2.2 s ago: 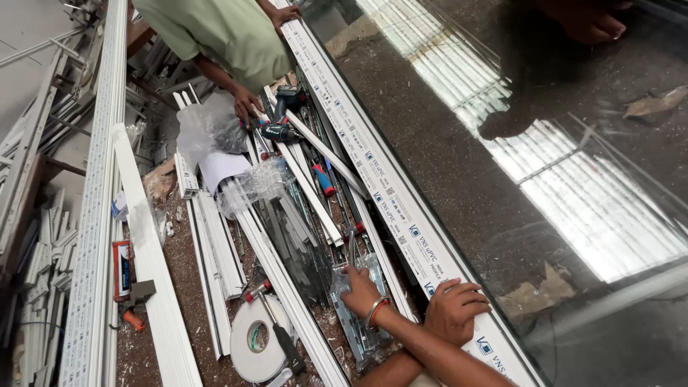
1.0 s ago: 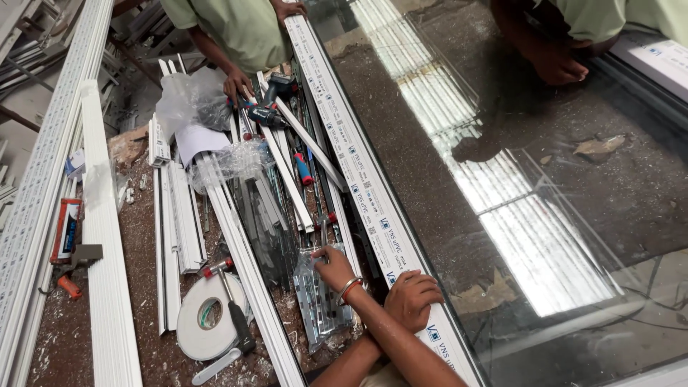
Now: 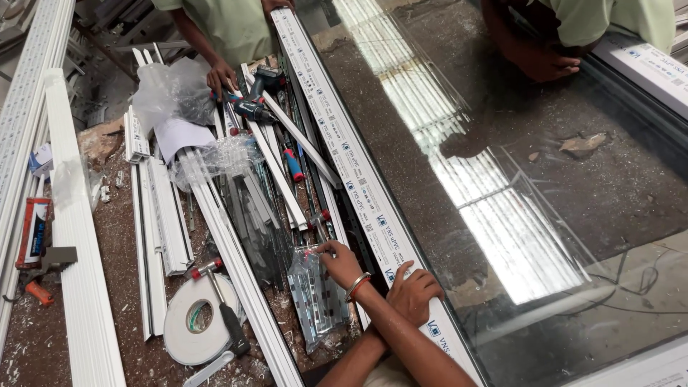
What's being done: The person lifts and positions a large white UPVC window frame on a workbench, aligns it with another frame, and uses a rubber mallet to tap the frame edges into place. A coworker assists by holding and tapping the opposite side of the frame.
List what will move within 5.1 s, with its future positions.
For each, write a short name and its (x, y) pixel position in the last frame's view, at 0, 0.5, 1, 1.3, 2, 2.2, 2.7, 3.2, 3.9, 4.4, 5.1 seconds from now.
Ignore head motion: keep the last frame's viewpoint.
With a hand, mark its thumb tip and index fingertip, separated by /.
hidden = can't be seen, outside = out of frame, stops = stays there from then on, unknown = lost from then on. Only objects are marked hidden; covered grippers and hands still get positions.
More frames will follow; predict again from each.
right hand: (324, 255)/(320, 251) (327, 256)/(323, 254) (327, 257)/(326, 252) (324, 256)/(324, 252) (323, 255)/(324, 251) (323, 256)/(323, 252) (322, 256)/(323, 253) (322, 257)/(323, 253) (324, 256)/(324, 253) (332, 250)/(331, 238) (332, 249)/(328, 245)

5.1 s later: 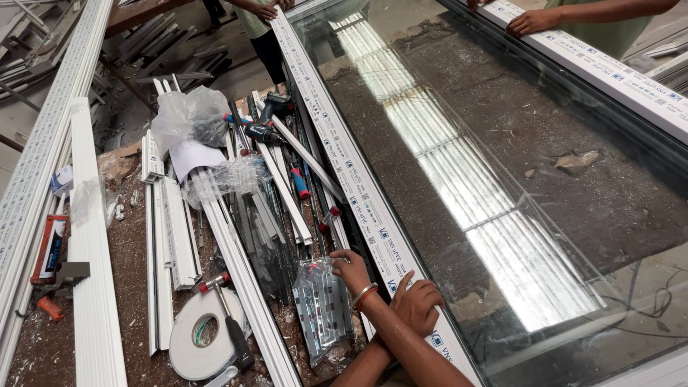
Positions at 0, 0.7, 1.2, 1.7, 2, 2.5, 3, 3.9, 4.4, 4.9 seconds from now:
large white uPVC window frame with glass: (475, 140) (475, 140) (475, 140) (475, 140) (475, 140) (475, 140) (475, 140) (475, 140) (475, 140) (577, 100)
left hand: (428, 305)/(436, 308) (424, 304)/(439, 310) (427, 307)/(439, 310) (428, 304)/(436, 310) (422, 302)/(437, 308) (427, 306)/(436, 306) (430, 309)/(435, 307) (429, 305)/(439, 306) (440, 303)/(443, 289) (532, 371)/(524, 364)
right hand: (335, 261)/(331, 257) (327, 266)/(327, 265) (322, 270)/(322, 271) (328, 259)/(328, 262) (330, 261)/(327, 264) (329, 258)/(325, 261) (327, 258)/(324, 262) (326, 259)/(324, 264) (427, 272)/(425, 271) (638, 336)/(672, 320)

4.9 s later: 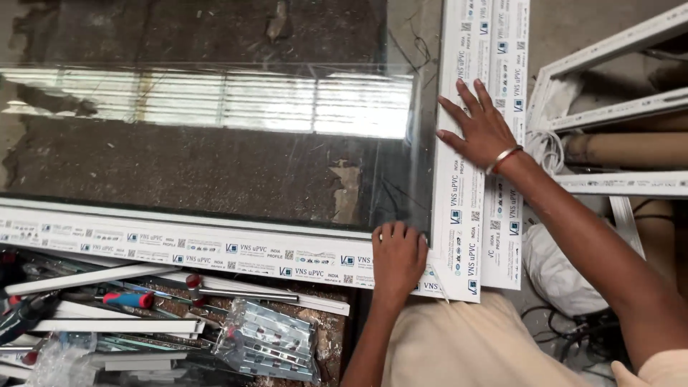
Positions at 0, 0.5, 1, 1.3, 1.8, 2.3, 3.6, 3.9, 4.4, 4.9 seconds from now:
large white uPVC window frame with glass: (161, 91) outside outside outside outside outside outside outside outside outside
left hand: (418, 234)/(411, 233) (425, 190)/(419, 190) (417, 226)/(386, 230) (369, 252)/(354, 266) (321, 293)/(326, 308) (311, 307)/(312, 313) (336, 235)/(338, 243) (337, 226)/(332, 245) (349, 189)/(318, 223) (338, 190)/(303, 232)
right hand: (440, 134)/(445, 98) (461, 39)/(470, 0) unknown

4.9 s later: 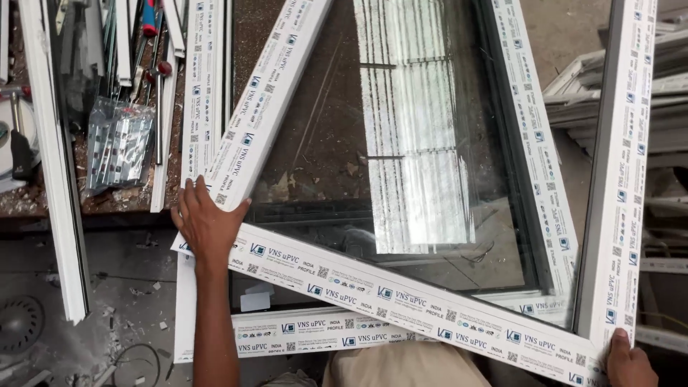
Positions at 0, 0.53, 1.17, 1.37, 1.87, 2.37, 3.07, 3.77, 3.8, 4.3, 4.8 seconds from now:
large white uPVC window frame with glass: (468, 59) (440, 90) (244, 143) (210, 141) (158, 227) (151, 252) (78, 203) (7, 193) outside (13, 229) (13, 229)
left hand: (250, 205)/(199, 179) (206, 163)/(158, 137) (157, 182)/(138, 162) (166, 215)/(143, 189) (152, 210)/(134, 185) (149, 195)/(133, 170) (152, 186)/(159, 166) (140, 195)/(137, 177) (137, 197)/(134, 178) (115, 215)/(120, 199) (125, 242)/(122, 226)
right hand: (621, 332)/(624, 357) (558, 369)/outside (279, 350)/(265, 318) (203, 330)/(185, 293) (177, 304)/(152, 261) (155, 255)/(144, 247) (156, 259)/(133, 239) (145, 231)/(120, 218) (145, 229)/(120, 216) (134, 216)/(102, 206) (159, 222)/(134, 209)

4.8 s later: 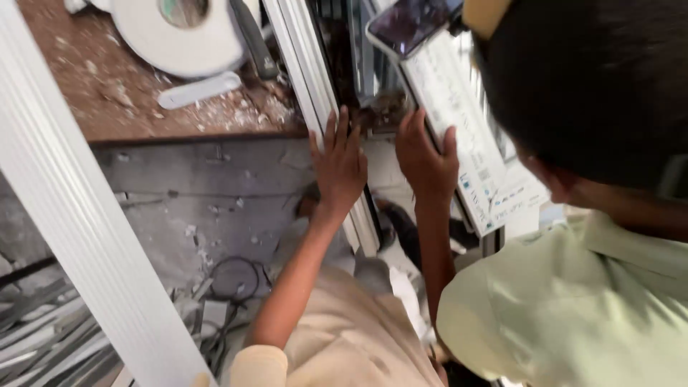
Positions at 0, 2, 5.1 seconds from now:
large white uPVC window frame with glass: (473, 129) (473, 129) outside
left hand: (359, 149)/(356, 125) (435, 183)/(433, 141) (541, 54)/(510, 34)
right hand: (464, 121)/(430, 98) (368, 349)/(362, 347) unknown

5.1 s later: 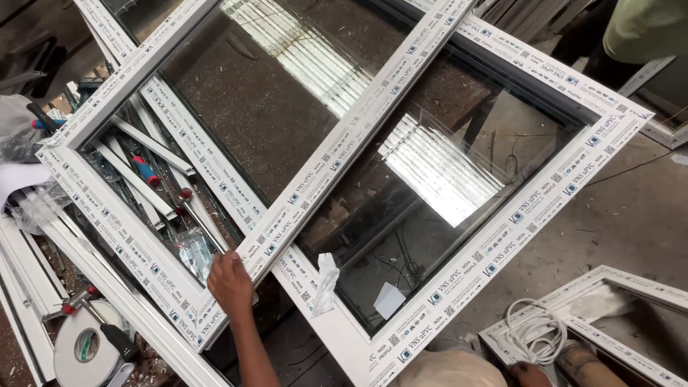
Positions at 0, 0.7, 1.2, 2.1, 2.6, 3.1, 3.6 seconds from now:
large white uPVC window frame with glass: (274, 91) (313, 78) (340, 51) (324, 40) (349, 20) outside (386, 4)
left hand: (238, 253)/(232, 248) (241, 258)/(220, 256) (242, 231)/(214, 238) (326, 145)/(295, 134) (369, 94)/(343, 73) (317, 60)/(305, 58) (293, 91)/(284, 91)

